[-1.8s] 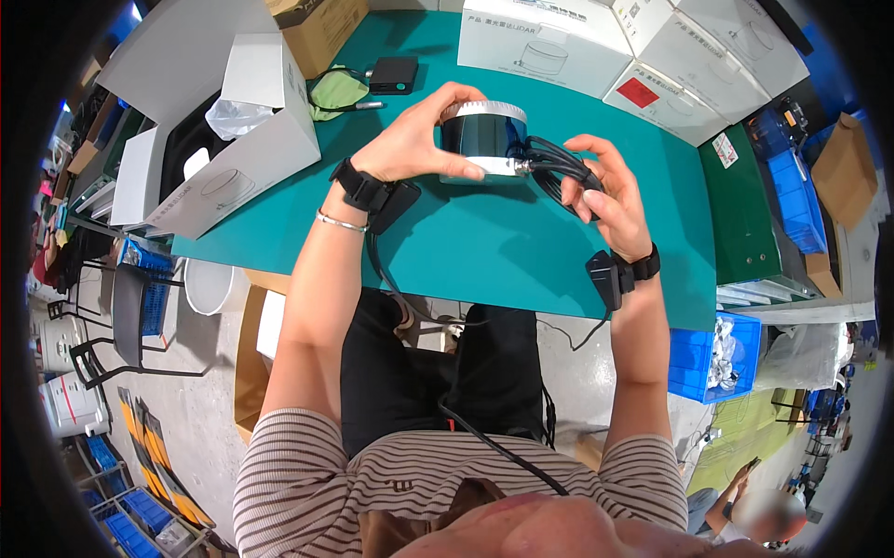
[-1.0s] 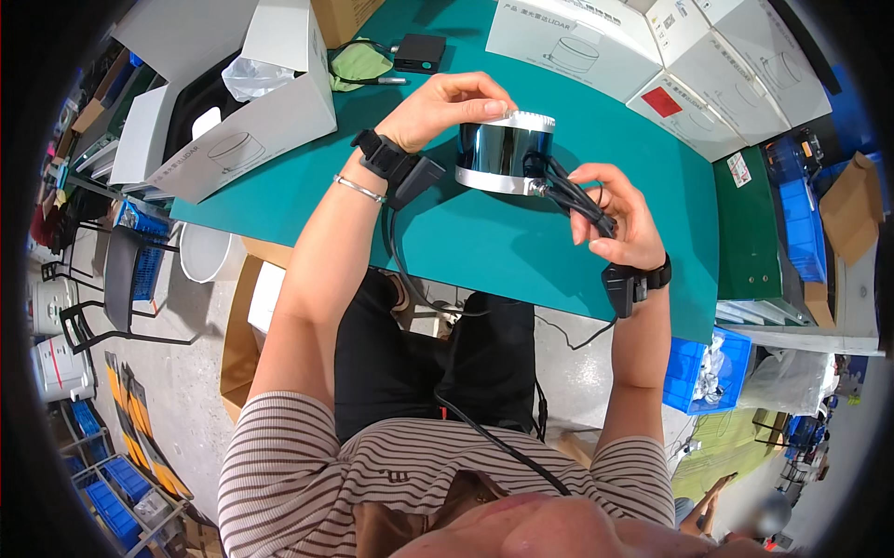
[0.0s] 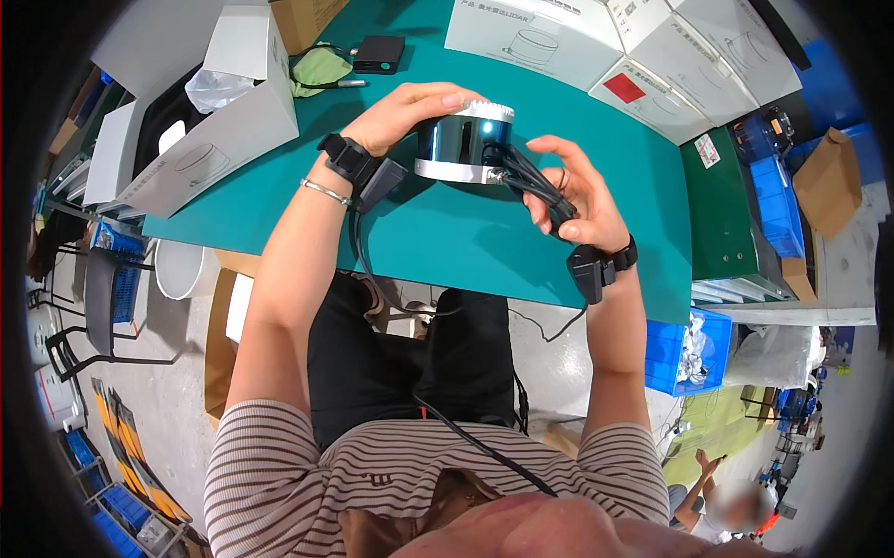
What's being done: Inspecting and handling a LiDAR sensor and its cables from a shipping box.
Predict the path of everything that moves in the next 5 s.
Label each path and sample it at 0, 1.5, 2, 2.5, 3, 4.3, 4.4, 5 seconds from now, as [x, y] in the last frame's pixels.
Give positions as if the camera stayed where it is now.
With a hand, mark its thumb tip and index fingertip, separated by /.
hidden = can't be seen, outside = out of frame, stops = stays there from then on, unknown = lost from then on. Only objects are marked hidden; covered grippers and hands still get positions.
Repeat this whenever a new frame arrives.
cylindrical LiDAR sensor with coiled black cable: [464, 144] [473, 125] [491, 157] [512, 185] [489, 186] [492, 196] stops
left hand: [461, 97]/[481, 105] [460, 86]/[470, 86] [495, 139]/[509, 102] [495, 220]/[541, 134] [491, 114]/[497, 92] [458, 73]/[471, 92] [456, 73]/[469, 92] [463, 78]/[475, 99]
right hand: [559, 231]/[530, 143] [604, 150]/[576, 116] [598, 225]/[586, 165] [590, 233]/[572, 190] [466, 199]/[501, 132] [479, 182]/[487, 144] stops

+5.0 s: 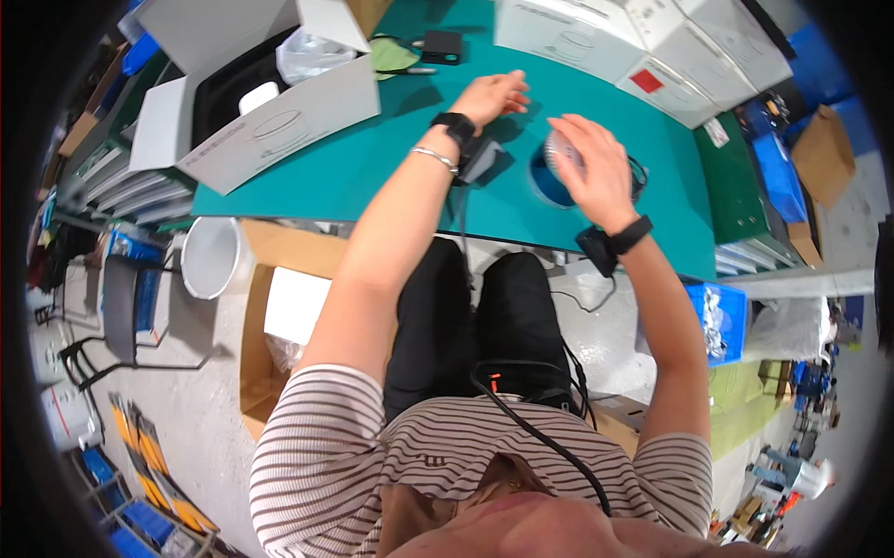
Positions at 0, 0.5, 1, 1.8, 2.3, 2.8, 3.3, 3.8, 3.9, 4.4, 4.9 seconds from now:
left hand: [521, 72]/[526, 91] [502, 76]/[508, 87] [483, 101]/[483, 101] [529, 167]/[527, 120] [550, 194]/[524, 110] [561, 158]/[535, 109] [542, 149]/[515, 107] [541, 146]/[518, 111] [541, 148]/[519, 113] [538, 145]/[522, 113] [546, 149]/[527, 114]
right hand: [557, 159]/[558, 125] [553, 154]/[555, 123] [589, 194]/[607, 160] [571, 222]/[575, 201] [617, 206]/[627, 186] [599, 202]/[615, 176] [603, 218]/[618, 195] [605, 219]/[618, 197] [605, 220]/[618, 200] [601, 260]/[616, 234] [581, 456]/[582, 458]

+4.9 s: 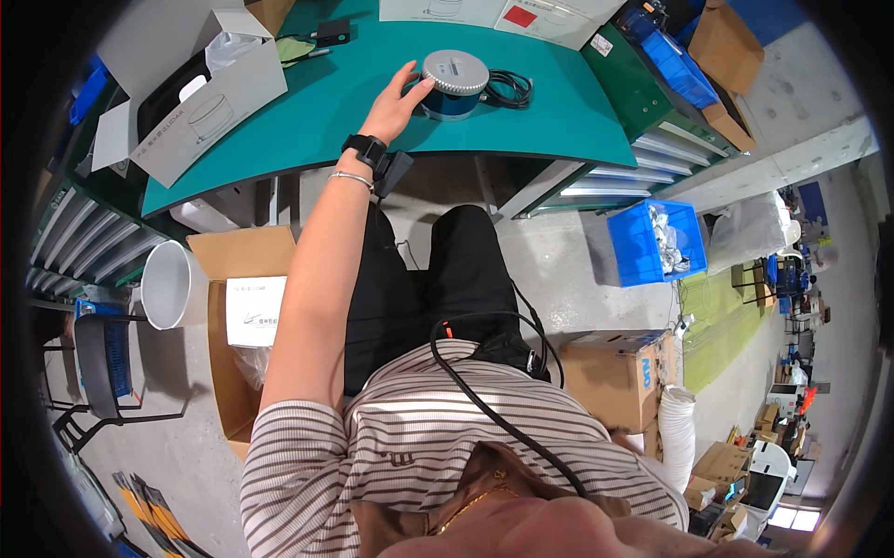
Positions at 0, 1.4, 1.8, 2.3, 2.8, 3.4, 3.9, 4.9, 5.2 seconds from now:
right hand: [572, 391]/[573, 393] [571, 410]/[576, 408] [569, 418]/[575, 417] [577, 425]/[585, 423] [593, 430]/[604, 427] [605, 442]/[619, 439] [626, 436]/[642, 434] [477, 173]/[475, 155] [402, 179]/[383, 171]

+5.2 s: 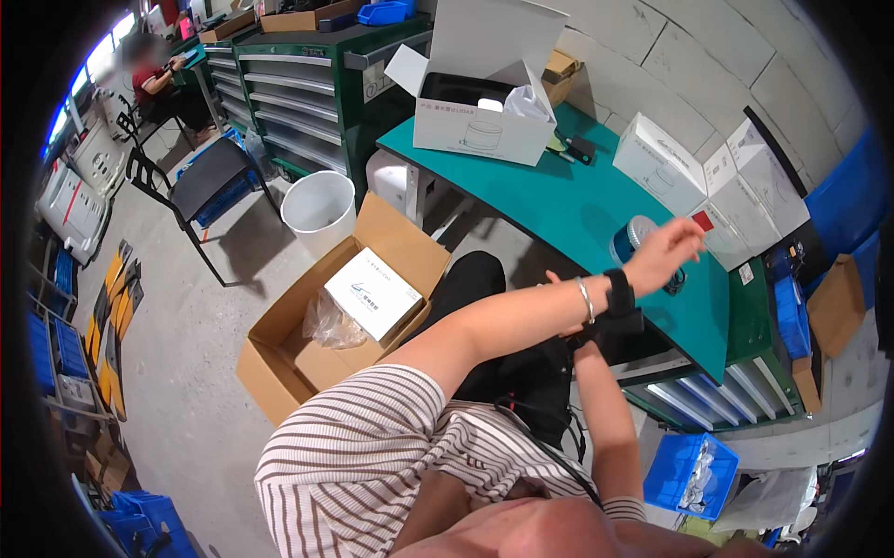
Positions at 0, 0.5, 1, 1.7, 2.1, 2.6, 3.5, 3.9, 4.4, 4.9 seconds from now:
cylindrical LiDAR sensor with coiled black cable: [634, 239] [634, 239] [634, 239] [634, 239] [634, 239] [638, 249] [631, 221] [630, 223] [631, 227] [630, 214]
left hand: [692, 241]/[696, 236] [700, 272]/[707, 276] [701, 247]/[711, 249] [616, 174]/[617, 166] [628, 186]/[629, 181] [631, 261]/[652, 225] [634, 195]/[632, 205] [633, 199]/[634, 206] [637, 203]/[636, 209] [637, 185]/[630, 201]
right hand: [554, 290]/[544, 275] [549, 321]/[541, 313] [506, 369]/[495, 369] [618, 319]/[617, 316] [608, 385]/[609, 378] [660, 295]/[660, 265] [639, 255]/[659, 217] [644, 256]/[663, 224] [676, 241]/[673, 236] [676, 221]/[676, 222]

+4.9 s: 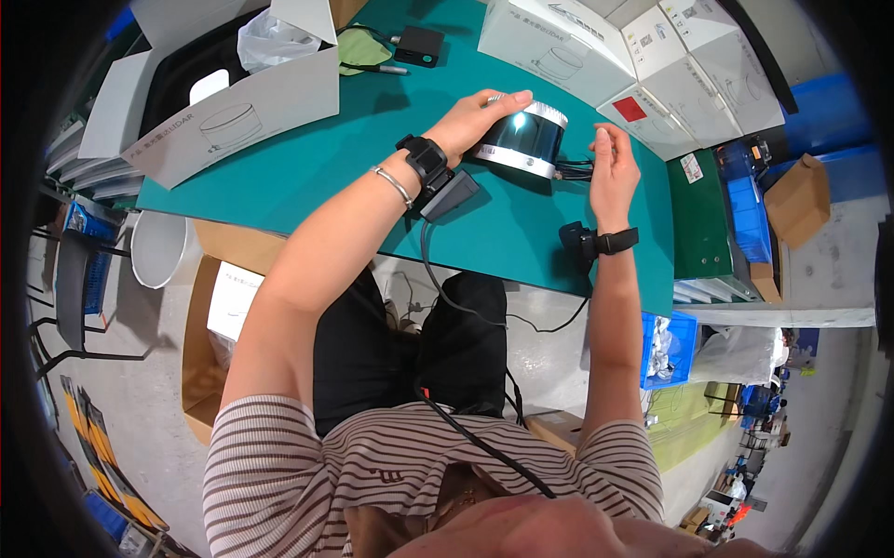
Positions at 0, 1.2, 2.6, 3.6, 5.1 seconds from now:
cylindrical LiDAR sensor with coiled black cable: [521, 138] [521, 140] [533, 156] [530, 161] [533, 155]
left hand: [528, 94]/[520, 108] [534, 105]/[525, 106] [531, 116]/[536, 114] [530, 111]/[531, 113] [538, 151]/[535, 96]
right hand: [601, 134]/[599, 131] [608, 151]/[594, 140] [539, 185]/[577, 129] [536, 188]/[575, 131] [525, 184]/[564, 126]

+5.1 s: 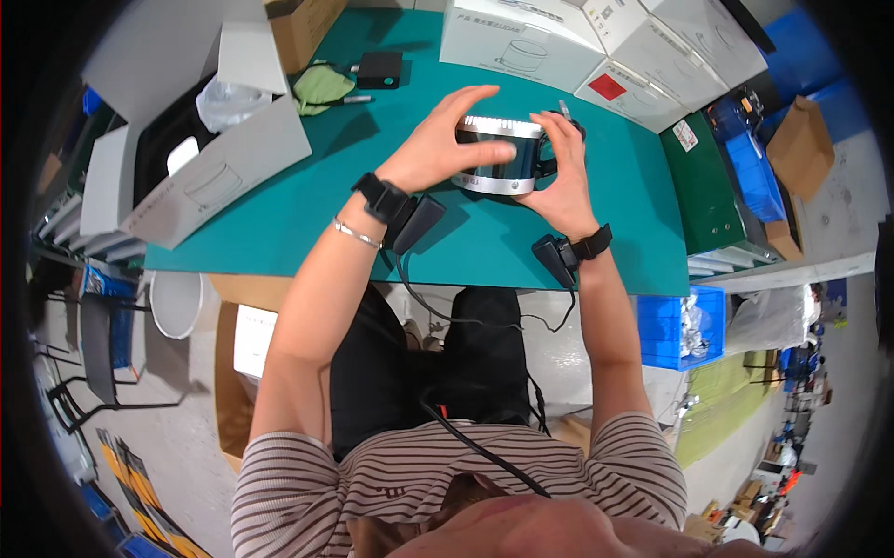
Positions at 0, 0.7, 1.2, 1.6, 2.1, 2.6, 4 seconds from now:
cylindrical LiDAR sensor with coiled black cable: [497, 156] [478, 131] [465, 123] [463, 126] [467, 126] [491, 152] [484, 139]
left hand: [505, 151]/[496, 95] [464, 171]/[472, 91] [469, 160]/[453, 83] [465, 156]/[453, 82] [463, 165]/[467, 89] [479, 188]/[502, 113] [479, 157]/[456, 97]
right hand: [507, 186]/[532, 119] [514, 176]/[564, 107] [548, 153]/[580, 107] [571, 146]/[600, 116] [557, 138]/[557, 130] [603, 132]/[557, 131] [530, 168]/[556, 106]

